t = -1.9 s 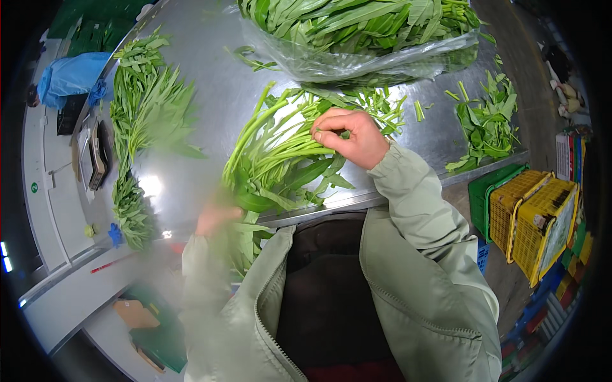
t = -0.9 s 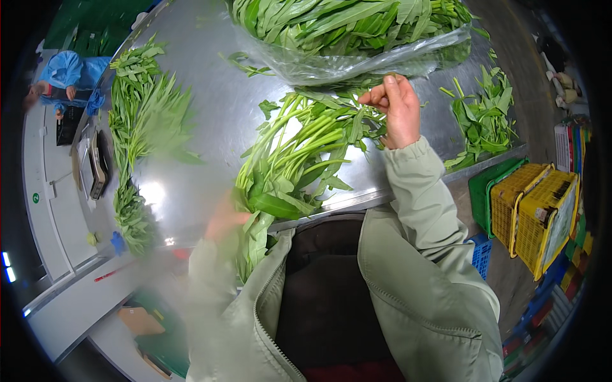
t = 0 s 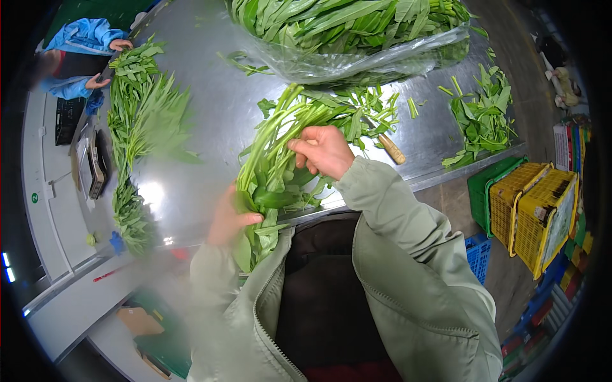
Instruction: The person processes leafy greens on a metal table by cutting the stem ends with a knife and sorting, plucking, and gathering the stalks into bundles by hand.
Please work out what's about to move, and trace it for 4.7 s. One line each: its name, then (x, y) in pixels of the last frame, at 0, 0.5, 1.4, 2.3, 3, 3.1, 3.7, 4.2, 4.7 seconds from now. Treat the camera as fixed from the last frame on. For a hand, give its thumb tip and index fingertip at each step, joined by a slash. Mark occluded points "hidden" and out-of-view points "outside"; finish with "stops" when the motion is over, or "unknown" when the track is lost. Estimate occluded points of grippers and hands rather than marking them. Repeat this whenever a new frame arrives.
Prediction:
bunch of water spinach: (268, 172) (271, 169) (268, 177) (258, 182) (261, 188) (262, 187) (190, 194) (191, 192) (183, 174)
pile of cut stem ends and leaves: (368, 110) (368, 110) (368, 110) (368, 110) (368, 110) (368, 110) (368, 110) (350, 109) (344, 117)
left hand: (265, 217)/(253, 179) (259, 208)/(253, 177) (242, 218)/(241, 193) (231, 210)/(237, 197) (234, 228)/(239, 210) (243, 230)/(241, 225) (192, 223)/(193, 210) (185, 219)/(189, 211) (184, 204)/(172, 181)
right hand: (288, 145)/(289, 153) (305, 136)/(305, 141) (379, 74)/(367, 89) (309, 130)/(310, 130) (315, 114)/(317, 118) (314, 111)/(314, 111) (259, 129)/(249, 108) (307, 107)/(304, 101) (311, 187)/(303, 179)

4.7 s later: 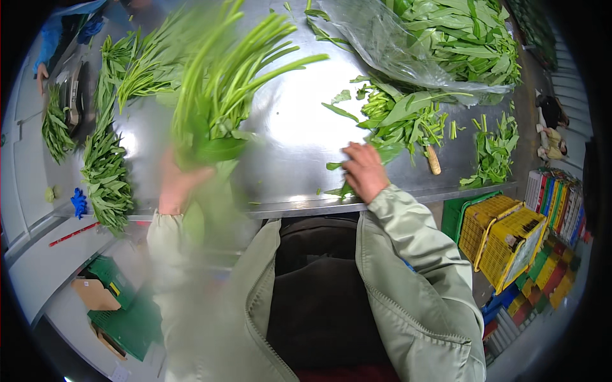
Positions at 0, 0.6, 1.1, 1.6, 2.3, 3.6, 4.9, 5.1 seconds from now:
bunch of water spinach: (212, 129) (232, 137) (289, 135) (307, 122) (284, 149) (308, 129) (301, 126) (303, 127)
pile of cut stem ends and leaves: (404, 118) (411, 116) (445, 135) (435, 139) stops
left hand: (207, 169)/(191, 135) (225, 181)/(206, 139) (281, 177)/(268, 139) (275, 161)/(283, 111) (317, 196)/(309, 175) (326, 188)/(322, 175) (314, 172)/(320, 166) (315, 174)/(318, 163)
right hand: (350, 176)/(345, 166) (349, 124)/(348, 102) (410, 152)/(415, 135) (371, 189)/(363, 186) (365, 133)/(361, 114) (335, 187)/(330, 170) (322, 172)/(313, 167) (327, 177)/(323, 165)

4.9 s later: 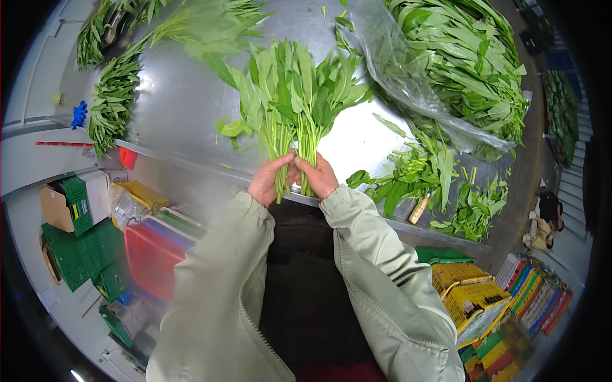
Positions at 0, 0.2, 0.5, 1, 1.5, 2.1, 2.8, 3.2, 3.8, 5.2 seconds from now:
single leafy stalk: hidden hidden hidden hidden hidden (329, 132) (432, 155) stops
left hand: (289, 156)/(297, 154) (290, 159)/(298, 152) (297, 166)/(307, 158) (307, 175)/(311, 164) (307, 176)/(313, 160) (303, 175)/(309, 162) (305, 172)/(305, 163) (310, 180)/(308, 159) (307, 178)/(313, 165) (238, 151)/(244, 128)
right hand: (297, 159)/(292, 153) (299, 164)/(301, 154) (315, 170)/(318, 160) (320, 165)/(318, 163) (321, 166)/(324, 162) (314, 158)/(310, 159) (400, 158)/(391, 147) (311, 160)/(317, 143) (336, 148)/(348, 130) (303, 179)/(300, 166)

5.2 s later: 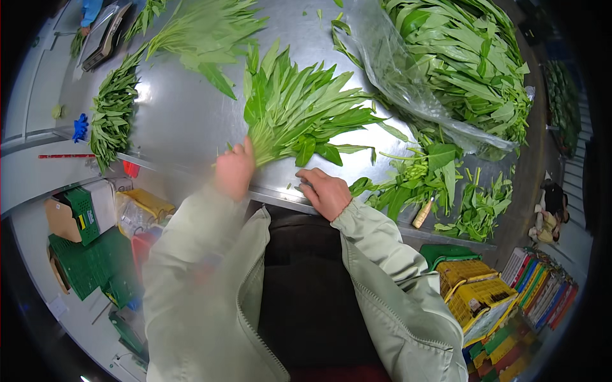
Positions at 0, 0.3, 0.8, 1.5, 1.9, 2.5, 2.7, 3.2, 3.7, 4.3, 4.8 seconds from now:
bunch of water spinach: (292, 115) (292, 114) (299, 111) (304, 105) (303, 112) (306, 117) (304, 109) (279, 118) (282, 123) (260, 112) (245, 107)
left hand: (238, 161)/(243, 137) (239, 159)/(243, 139) (248, 161)/(251, 140) (254, 163)/(257, 141) (255, 167)/(260, 142) (264, 168)/(270, 148) (264, 168)/(271, 141) (278, 177)/(287, 166) (272, 201)/(273, 185) (227, 148)/(221, 127) (209, 130)/(212, 107)
right hand: (304, 188)/(301, 175) (285, 172)/(281, 156) (284, 156)/(281, 140) (286, 135)/(290, 129) (354, 165)/(359, 147) (325, 188)/(326, 171) (321, 186)/(322, 172) (312, 185)/(306, 167) (271, 164)/(238, 147) (235, 139)/(213, 99) (225, 138)/(209, 94)

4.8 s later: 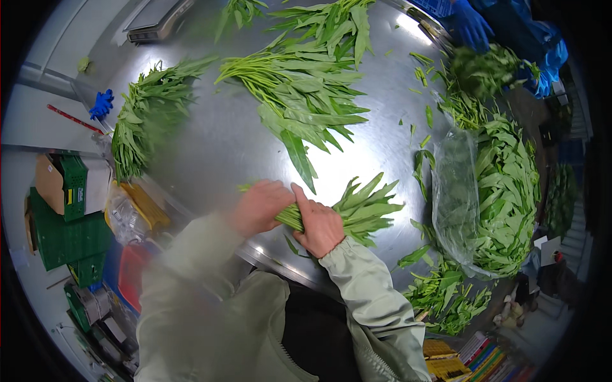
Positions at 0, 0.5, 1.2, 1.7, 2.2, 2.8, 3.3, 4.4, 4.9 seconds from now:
bunch of water spinach: (330, 215) (336, 219) (336, 219) (336, 220) (336, 219) (337, 221) (337, 221) (296, 88) (296, 88)
single pale green leaf: hidden (273, 122) (273, 122) (274, 118) (270, 126) (252, 138) (251, 139) (264, 235) (354, 251)
left hand: (281, 218)/(296, 199) (247, 102)/(248, 97) (266, 91)/(266, 95) (264, 93)/(266, 95) (263, 93)/(260, 97) (253, 98)/(254, 101) (252, 96)/(253, 100) (240, 199)/(244, 198) (313, 222)/(311, 210)
right hand: (296, 232)/(298, 184) (312, 234)/(312, 198) (310, 237)/(303, 203) (311, 237)/(303, 204) (311, 237)/(304, 205) (308, 241)/(303, 207) (309, 241)/(304, 207) (257, 193)/(259, 176) (355, 256)/(357, 248)

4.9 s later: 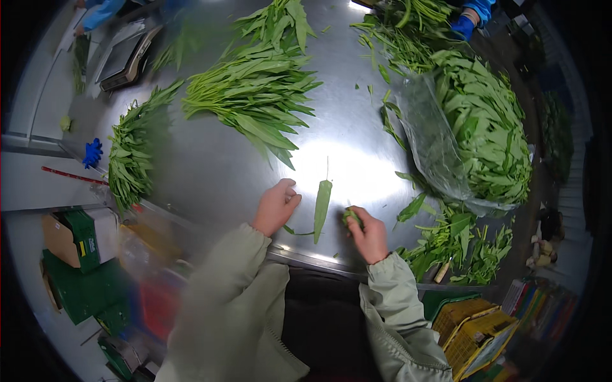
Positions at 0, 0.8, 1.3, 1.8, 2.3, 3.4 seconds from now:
wooden-handled knife: (445, 268) (455, 269) (440, 266) (422, 263) (401, 258) hidden
pile of cut stem ends and leaves: (442, 239) (442, 239) (442, 239) (442, 239) (435, 232) (505, 235)
pile of loose leaf scraps: (486, 256) (486, 256) (486, 256) (486, 256) (486, 256) (510, 254)
left hand: (301, 197)/(296, 188) (319, 181)/(313, 180) (386, 176)/(383, 156) (411, 198)/(421, 179) (406, 213)/(423, 191) (404, 254)/(410, 237)
right hand: (350, 220)/(350, 212) (434, 263)/(442, 261) (445, 255)/(440, 255) (436, 252)/(435, 254) (376, 246)/(382, 239) (496, 249)/(501, 245)

